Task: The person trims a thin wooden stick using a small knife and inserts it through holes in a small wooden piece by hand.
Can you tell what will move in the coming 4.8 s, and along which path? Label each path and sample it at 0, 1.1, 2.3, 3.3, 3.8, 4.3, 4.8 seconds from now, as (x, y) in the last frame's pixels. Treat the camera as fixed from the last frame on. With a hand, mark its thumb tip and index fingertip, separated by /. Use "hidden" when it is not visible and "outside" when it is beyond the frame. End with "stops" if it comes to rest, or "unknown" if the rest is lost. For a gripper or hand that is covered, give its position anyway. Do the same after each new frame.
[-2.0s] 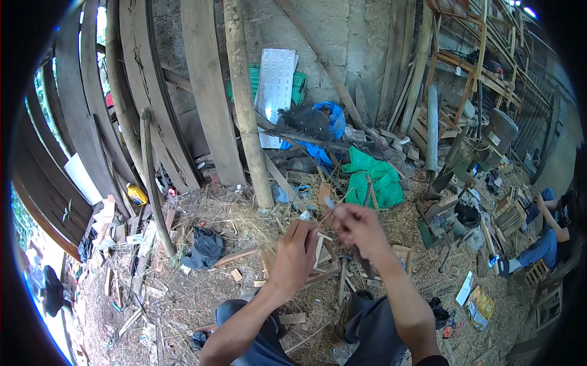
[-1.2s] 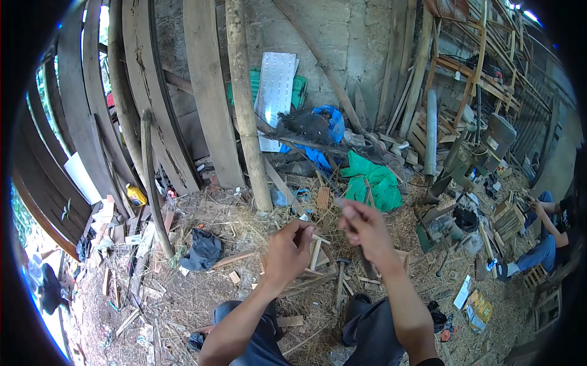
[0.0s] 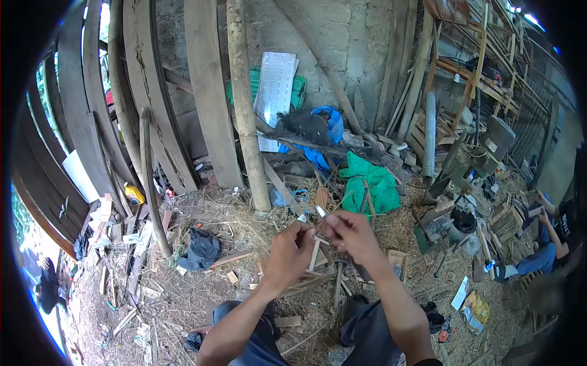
small knife with dark handle: (343, 242) (343, 243) (354, 238) (349, 239) (354, 236) (355, 238) (338, 250)
right hand: (330, 217)/(323, 222) (325, 226)/(319, 230) (342, 208)/(336, 213) (339, 212)/(332, 216) (344, 207)/(337, 212) (349, 207)/(341, 208) (325, 223)/(318, 229)

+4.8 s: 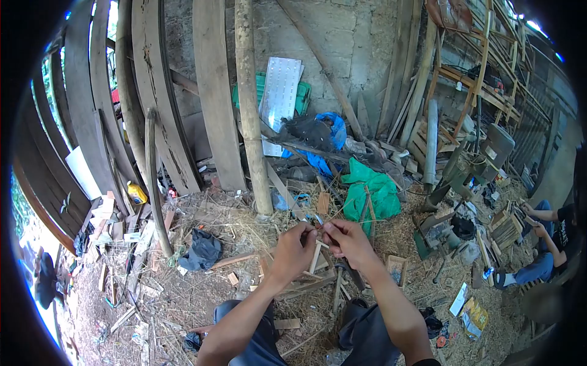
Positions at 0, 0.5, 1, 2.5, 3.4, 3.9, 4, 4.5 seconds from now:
small knife with dark handle: (339, 252) (352, 239) (349, 245) (370, 238) (345, 246) (346, 244) (352, 242) (339, 253)
thin wooden stick: (328, 226) (333, 223) (331, 223) (346, 220) (331, 224) (330, 224) (329, 222) (329, 229)
left hand: (315, 232)/(312, 232) (319, 234)/(317, 234) (313, 233)/(311, 234) (325, 238)/(321, 239) (315, 234)/(313, 234) stops
right hand: (328, 225)/(321, 232) (343, 213)/(336, 218) (338, 217)/(332, 222) (363, 204)/(357, 209) (334, 220)/(327, 225) (333, 221)/(328, 228) (339, 214)/(332, 220) (327, 231)/(323, 236)

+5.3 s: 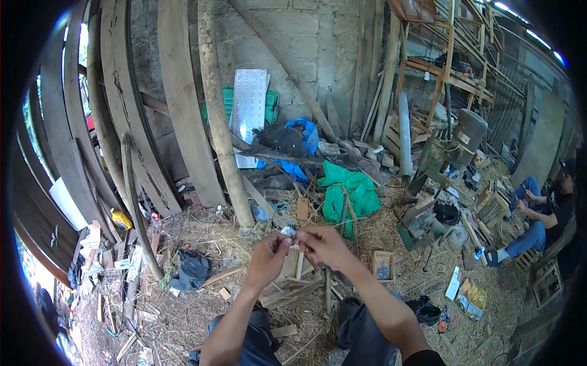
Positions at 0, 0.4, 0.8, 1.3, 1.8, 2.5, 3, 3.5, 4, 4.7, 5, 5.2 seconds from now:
small knife with dark handle: (316, 256) (316, 253) (351, 233) (321, 250) (332, 253) (332, 250) (329, 247) (320, 252) (335, 242) (346, 242) (331, 249) (326, 245)
thin wooden stick: (303, 236) (302, 229) (315, 225) (304, 226) (308, 229) (306, 229) (304, 226) (304, 229) (306, 227) (309, 223) (300, 224) (306, 225)
right hand: (299, 239)/(296, 244) (302, 231)/(296, 236) (337, 205)/(331, 209) (306, 225)/(299, 231) (318, 220)/(310, 224) (316, 224)/(310, 230) (313, 222)/(307, 227) (308, 227)/(304, 234) (325, 211)/(318, 216) (333, 208)/(326, 211) (314, 226)/(307, 230) (314, 218)/(308, 224)

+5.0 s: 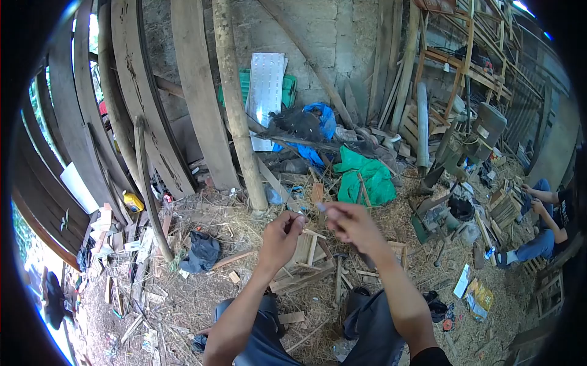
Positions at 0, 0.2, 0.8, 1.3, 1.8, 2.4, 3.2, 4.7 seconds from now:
small knife with dark handle: (347, 235) (342, 231) (347, 228) (341, 232) (343, 231) (351, 229) (370, 219) (361, 276)
thin wooden stick: (316, 208) (322, 210) (321, 211) (323, 208) (323, 210) (322, 213) (326, 212) (348, 276)
left hand: (301, 219)/(304, 223) (307, 223)/(310, 226) (307, 223)/(304, 223) (304, 223)/(304, 222) (307, 225)/(304, 225) (306, 226)/(302, 226) (306, 228)/(304, 229) (345, 278)/(344, 277)
right hand: (330, 211)/(323, 214) (332, 202)/(325, 208) (337, 200)/(330, 203) (324, 209)/(321, 219) (332, 204)/(327, 213) (339, 200)/(333, 206) (362, 192)/(355, 195) (366, 269)/(368, 267)

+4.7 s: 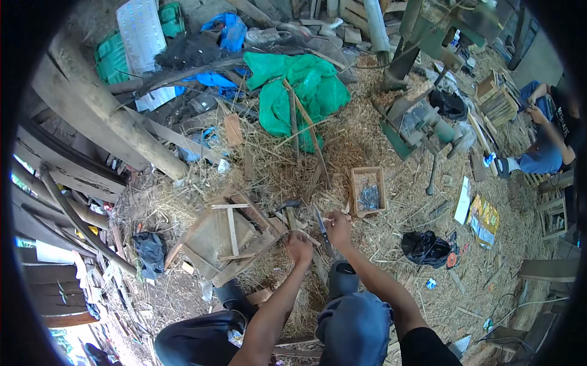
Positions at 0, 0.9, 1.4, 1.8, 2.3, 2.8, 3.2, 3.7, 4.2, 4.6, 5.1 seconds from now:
small knife with dark handle: (324, 231) (328, 229) (328, 229) (328, 234) (334, 236) (234, 207) (163, 219) (160, 195) (135, 227) (141, 262) (159, 231)
thin wooden stick: (307, 233) (442, 233) (425, 209) (323, 217) (317, 220) (190, 206) (93, 226) (80, 244) (64, 219) (79, 230) (111, 268)
hammer with wooden handle: (294, 226) (429, 224) (439, 204) (433, 209) stops
left hand: (303, 237)/(302, 235) (422, 239)/(420, 237) (423, 215)/(421, 214) (316, 223)/(315, 223) (317, 226)/(318, 222) (191, 215)/(200, 213) (89, 227)/(90, 225) (93, 258)/(83, 252) (83, 260)/(83, 245) (102, 262)/(111, 254) (111, 288)/(121, 282)
right hand: (327, 221)/(331, 216) (428, 249)/(423, 249) (430, 225)/(447, 215) (336, 235)/(336, 226) (332, 234)/(339, 227) (200, 238)/(211, 239) (132, 254)/(144, 253) (135, 235)/(146, 235) (95, 256)/(94, 249) (90, 284)/(84, 249) (99, 245)/(109, 233)

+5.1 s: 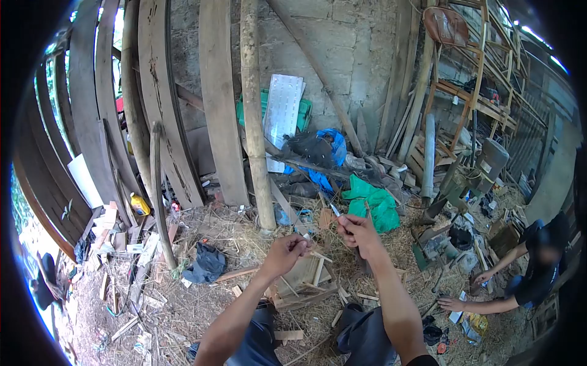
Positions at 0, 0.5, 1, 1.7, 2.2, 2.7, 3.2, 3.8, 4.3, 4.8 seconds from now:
small knife with dark handle: (349, 232) (330, 247) (349, 244) (371, 226) (332, 251) (354, 239) (333, 254) (335, 249) (362, 235) (334, 254)
right hand: (341, 219)/(335, 220) (321, 236)/(319, 238) (339, 227)/(334, 226) (364, 210)/(358, 213) (322, 237)/(316, 240) (350, 217)/(340, 222) (318, 236)/(312, 239) (323, 234)/(320, 241) (355, 212)/(351, 214) (321, 236)/(315, 239)

